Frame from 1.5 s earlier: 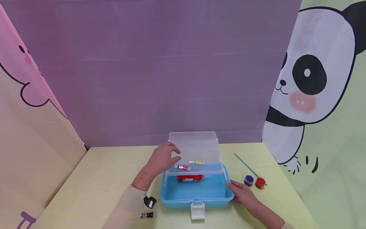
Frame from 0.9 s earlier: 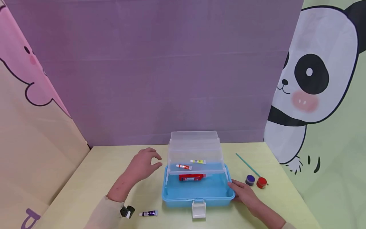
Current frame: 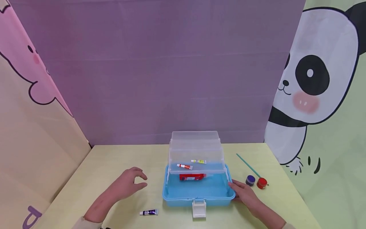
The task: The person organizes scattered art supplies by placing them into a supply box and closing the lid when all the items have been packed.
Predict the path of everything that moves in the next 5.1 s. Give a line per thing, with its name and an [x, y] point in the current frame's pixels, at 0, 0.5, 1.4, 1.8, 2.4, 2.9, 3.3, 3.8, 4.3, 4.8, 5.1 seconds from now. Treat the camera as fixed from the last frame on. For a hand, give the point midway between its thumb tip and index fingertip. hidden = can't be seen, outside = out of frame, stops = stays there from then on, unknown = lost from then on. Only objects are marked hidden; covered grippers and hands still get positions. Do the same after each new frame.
purple paint tube: [149, 212] [149, 212] [149, 212] [150, 214] [151, 210] [148, 201] [145, 196] [146, 188] [151, 177] [156, 168] [161, 163]
left hand: [142, 181] [140, 190] [139, 207] [140, 209] [141, 208] [139, 200] [136, 194] [137, 187] [142, 176] [147, 168] [152, 163]

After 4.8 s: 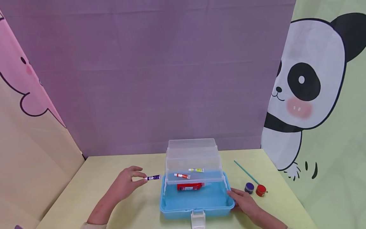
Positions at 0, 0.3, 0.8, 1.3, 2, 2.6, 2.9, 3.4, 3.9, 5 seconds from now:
purple paint tube: [153, 177] [158, 173] [165, 169] [165, 166] [173, 162] [179, 160] [180, 160] [180, 161] [180, 161] [179, 168]
left hand: [144, 178] [149, 173] [154, 169] [154, 166] [162, 163] [167, 160] [169, 160] [169, 161] [170, 160] [161, 168]

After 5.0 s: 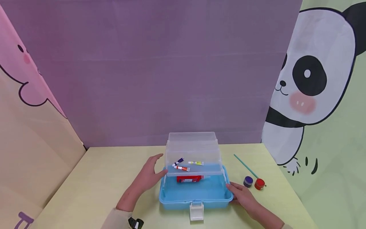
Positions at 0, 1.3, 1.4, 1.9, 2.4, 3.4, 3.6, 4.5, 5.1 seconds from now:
left hand: [160, 161] [161, 176] [161, 176] [160, 178] stops

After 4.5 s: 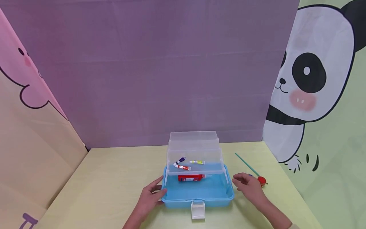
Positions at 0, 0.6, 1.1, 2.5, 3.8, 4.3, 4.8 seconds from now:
purple paint jar: [250, 176] [250, 176] [250, 179] [249, 179] [236, 160] [231, 153] [224, 148]
right hand: [226, 176] [239, 173] [243, 175] [242, 177] [230, 159] [225, 152] [218, 148]

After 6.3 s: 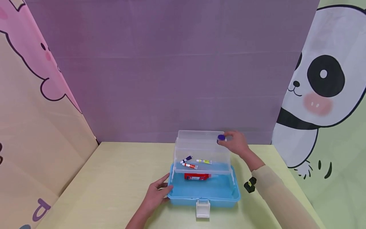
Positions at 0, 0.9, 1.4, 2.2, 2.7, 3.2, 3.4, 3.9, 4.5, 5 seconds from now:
red paint jar: [267, 186] [267, 186] [267, 186] [267, 186] [267, 186] [270, 184] [269, 184] [269, 183] [265, 177] [257, 168]
right hand: [215, 138] [220, 140] [229, 150] [249, 168] [258, 178] [259, 183] [259, 182] [259, 182] [257, 177] [249, 167]

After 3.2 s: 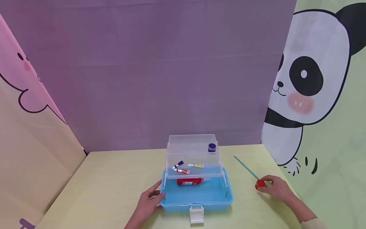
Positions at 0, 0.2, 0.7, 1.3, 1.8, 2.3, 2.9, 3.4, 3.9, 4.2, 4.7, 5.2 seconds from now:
red paint jar: [260, 184] [260, 184] [260, 183] [256, 178] [248, 169] [240, 163] [229, 156] [221, 152] [213, 150] [208, 148] [202, 145] [200, 143]
right hand: [251, 183] [251, 182] [251, 182] [248, 177] [240, 168] [233, 162] [223, 155] [215, 153] [206, 150] [202, 149] [196, 146] [195, 144]

